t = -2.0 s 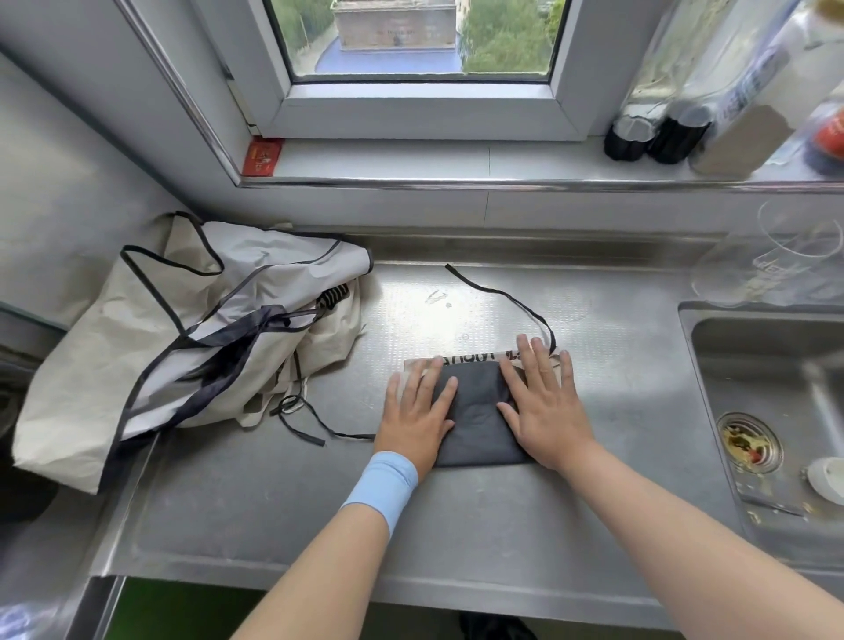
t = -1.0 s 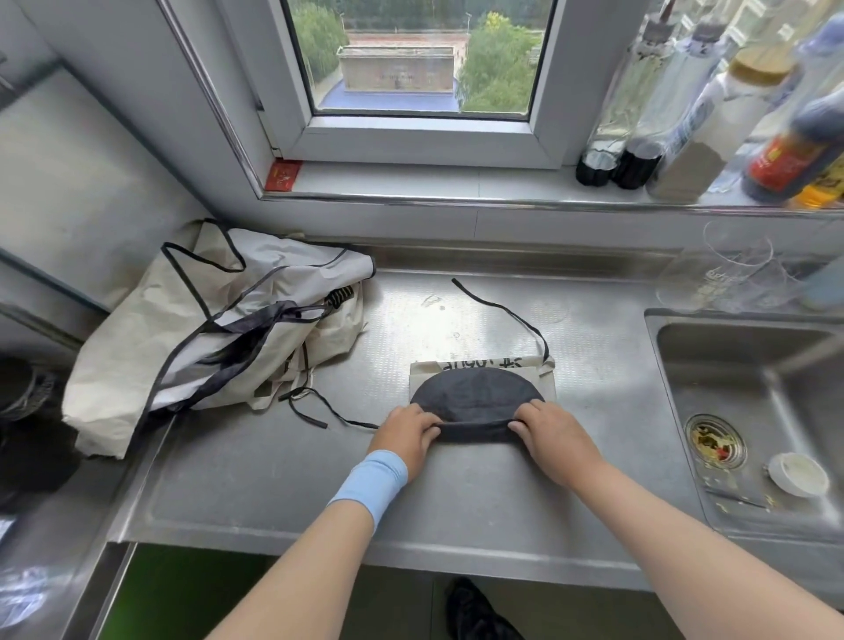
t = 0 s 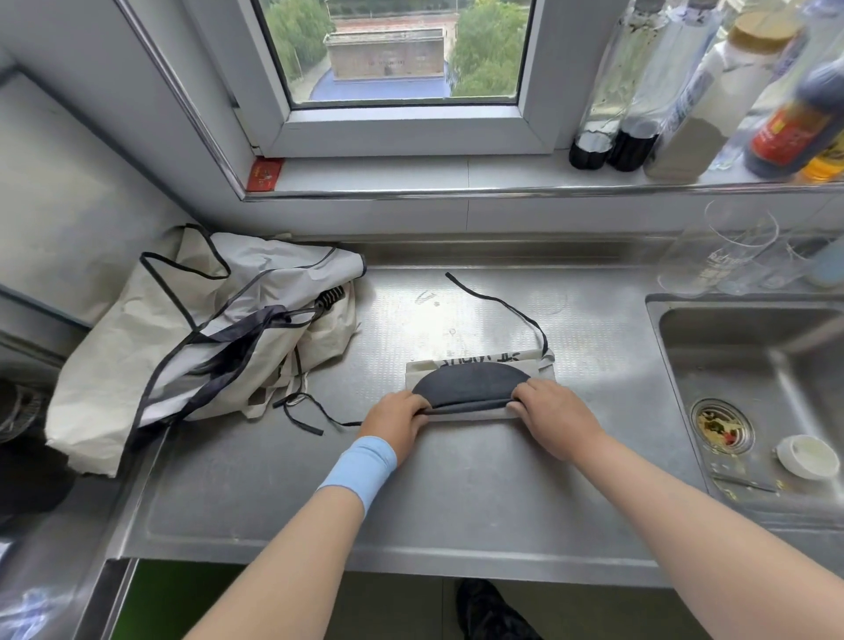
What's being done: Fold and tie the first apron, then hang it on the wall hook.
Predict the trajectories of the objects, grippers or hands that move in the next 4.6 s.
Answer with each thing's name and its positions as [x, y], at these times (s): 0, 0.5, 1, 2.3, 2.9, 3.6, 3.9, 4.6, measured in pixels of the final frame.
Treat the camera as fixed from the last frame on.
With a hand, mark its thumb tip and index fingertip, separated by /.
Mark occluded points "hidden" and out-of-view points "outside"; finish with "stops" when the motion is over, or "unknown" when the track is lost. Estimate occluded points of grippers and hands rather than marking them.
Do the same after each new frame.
small cream printed apron with dark pocket and thin black ties: [475, 388] [473, 384] [471, 377] [462, 357] [366, 341] [253, 322] [262, 280] [223, 228]
left hand: [424, 410]/[427, 406] [411, 400]/[428, 390] [436, 387]/[434, 384] [427, 369]/[441, 362] [358, 372]/[360, 362] [249, 342]/[274, 304] [269, 289]/[259, 264] [255, 245]/[269, 237]
right hand: [511, 402]/[518, 403] [516, 405]/[509, 401] [517, 383]/[504, 377] [498, 344]/[487, 353] [409, 316]/[380, 298] [290, 271]/[274, 263] [287, 263]/[267, 267] [182, 193]/[207, 212]

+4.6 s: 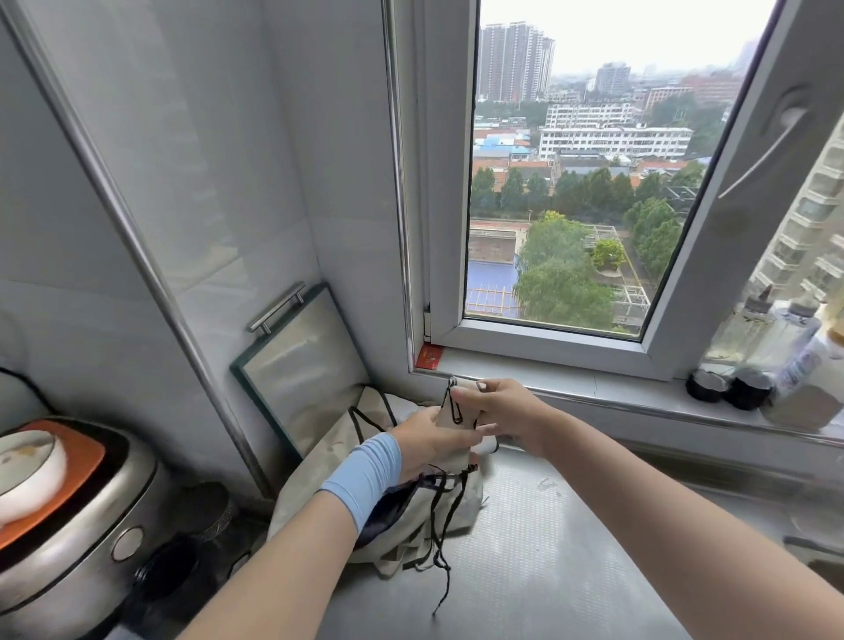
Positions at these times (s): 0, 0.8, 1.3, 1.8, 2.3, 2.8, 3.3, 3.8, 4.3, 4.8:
small cream printed apron with dark pocket and thin black ties: [460, 416] [425, 394] [406, 402] [444, 440] [445, 442] [393, 433] [439, 488] [424, 491] [499, 509] [504, 549]
left hand: [491, 436]/[476, 423] [449, 395]/[439, 400] [435, 398]/[420, 406] [455, 477]/[434, 421] [427, 432]/[434, 439] [379, 404]/[402, 432] [417, 477]/[416, 483] [406, 495]/[404, 508] [487, 504]/[496, 484] [495, 546]/[498, 560]
right hand: [449, 392]/[448, 402] [447, 405]/[440, 434] [438, 437]/[436, 448] [451, 409]/[456, 423] [430, 408]/[433, 398] [413, 483]/[404, 501] [461, 454]/[468, 471] [437, 501]/[441, 510] [513, 487]/[490, 514] [500, 541]/[491, 523]

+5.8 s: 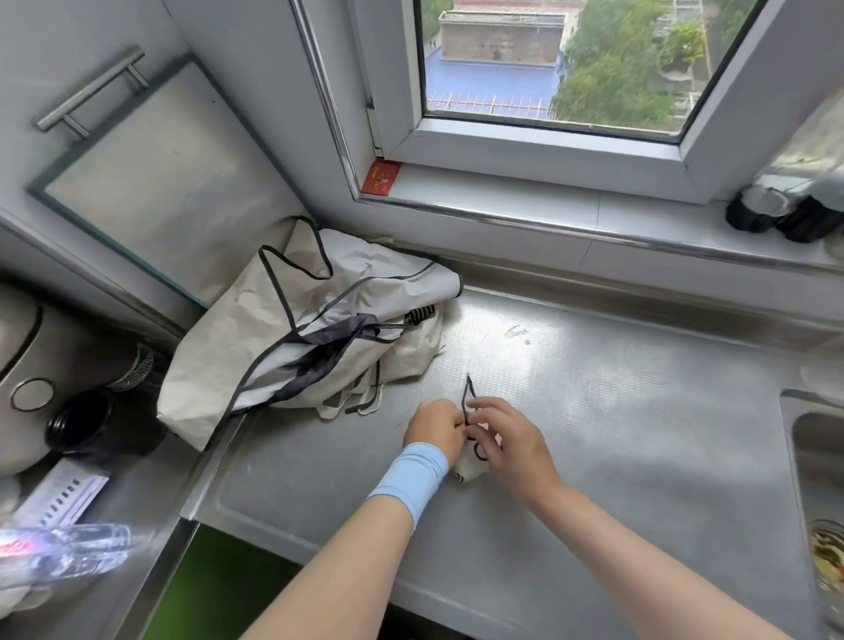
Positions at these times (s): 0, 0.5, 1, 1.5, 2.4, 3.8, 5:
left hand: [462, 421]/[462, 434] [461, 428]/[469, 420] [455, 435]/[458, 441] [443, 426]/[449, 423] [429, 439]/[414, 467] [467, 413]/[471, 424] [478, 435]/[477, 441]
right hand: [473, 430]/[468, 427] [476, 419]/[473, 424] [464, 436]/[467, 446] [465, 430]/[469, 441] [480, 431]/[486, 441] [474, 430]/[468, 431] [480, 423]/[484, 424]

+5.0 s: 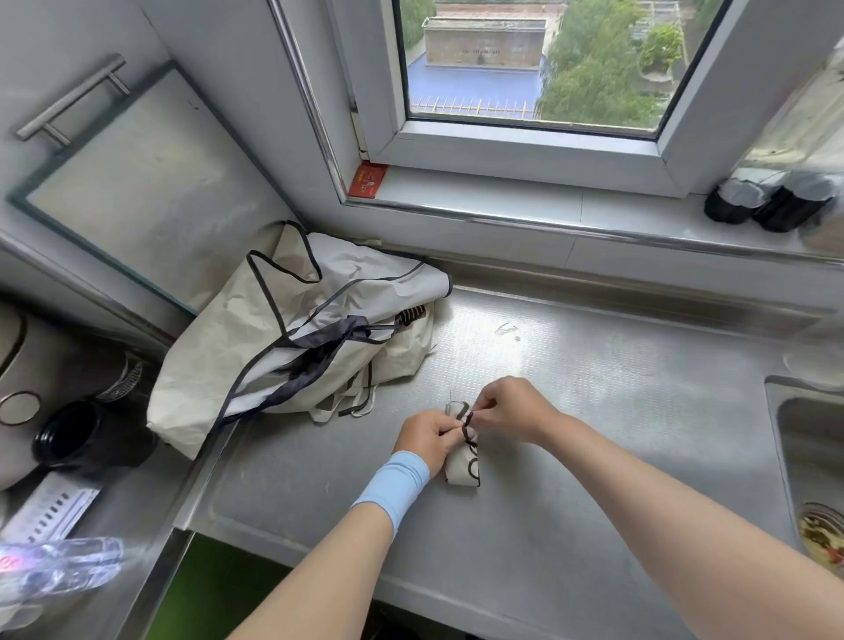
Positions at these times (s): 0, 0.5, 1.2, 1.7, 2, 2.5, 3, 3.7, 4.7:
small cream printed apron with dark pocket and thin black ties: [462, 445] [473, 439] [468, 434] [474, 431] [477, 435] [480, 435] [479, 437] [373, 295] hidden
left hand: [471, 432]/[470, 439] [460, 431]/[468, 432] [453, 419]/[455, 429] [449, 429]/[457, 434] [445, 428]/[456, 434] [444, 425]/[456, 430] [484, 457]/[465, 423] [373, 316]/[373, 265] unknown
right hand: [472, 420]/[476, 421] [470, 447]/[473, 427] [467, 429]/[475, 433] [489, 418]/[501, 438] [492, 426]/[496, 434] [501, 433]/[500, 440] [493, 411]/[463, 395] [377, 269]/[375, 262] unknown

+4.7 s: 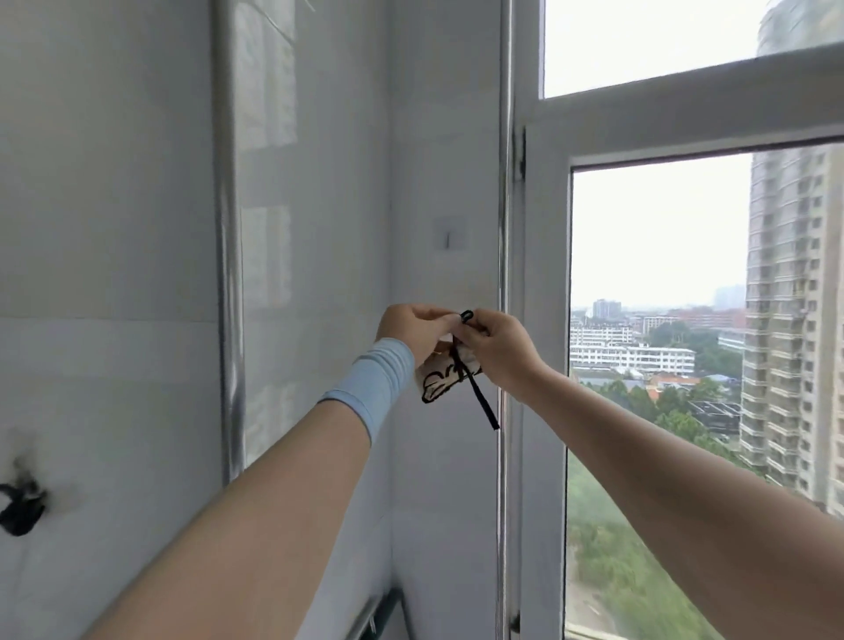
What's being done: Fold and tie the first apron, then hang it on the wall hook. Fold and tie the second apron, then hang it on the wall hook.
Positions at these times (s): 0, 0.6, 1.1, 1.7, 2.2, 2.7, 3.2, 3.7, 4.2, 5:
small cream printed apron with dark pocket and thin black ties: [450, 366] [445, 288] [441, 278] [440, 292] [440, 299] [446, 303] stops
left hand: [458, 320]/[459, 320] [439, 244]/[442, 248] [437, 245]/[439, 256] [433, 309]/[438, 288] [405, 303]/[420, 264] [433, 411]/[439, 404] outside outside outside outside
right hand: [455, 325]/[458, 339] [458, 244]/[458, 265] [458, 240]/[465, 245] [462, 254]/[459, 270] [447, 288]/[445, 267] [459, 425]/[447, 423] outside outside outside outside

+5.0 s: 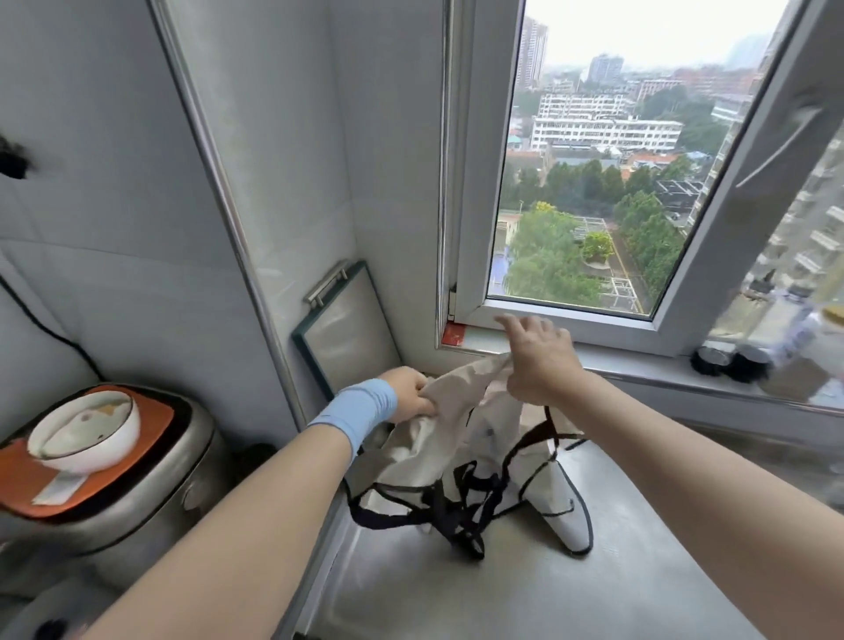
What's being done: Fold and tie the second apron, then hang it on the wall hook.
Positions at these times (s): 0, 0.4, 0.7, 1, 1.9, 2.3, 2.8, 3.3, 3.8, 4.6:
large beige apron with black trim and straps: [468, 449] [526, 490] [585, 506] [590, 549] outside [605, 611] [583, 525] [546, 556] [549, 569] [607, 583]
left hand: [438, 410]/[430, 412] [512, 434]/[489, 372] [484, 386]/[491, 397] [504, 343]/[507, 363] [487, 426]/[495, 445] [525, 398]/[542, 409] [521, 380]/[510, 359] [550, 545]/[519, 504] [562, 553]/[542, 513] [548, 502]/[551, 501]
right hand: [515, 377]/[496, 326] [527, 365]/[536, 379] [595, 356]/[598, 319] [670, 391]/[675, 365] outside/[838, 503] [748, 480]/[749, 482] [637, 405]/[629, 395] [594, 512]/[593, 500] [590, 526]/[587, 507] [595, 508]/[595, 518]

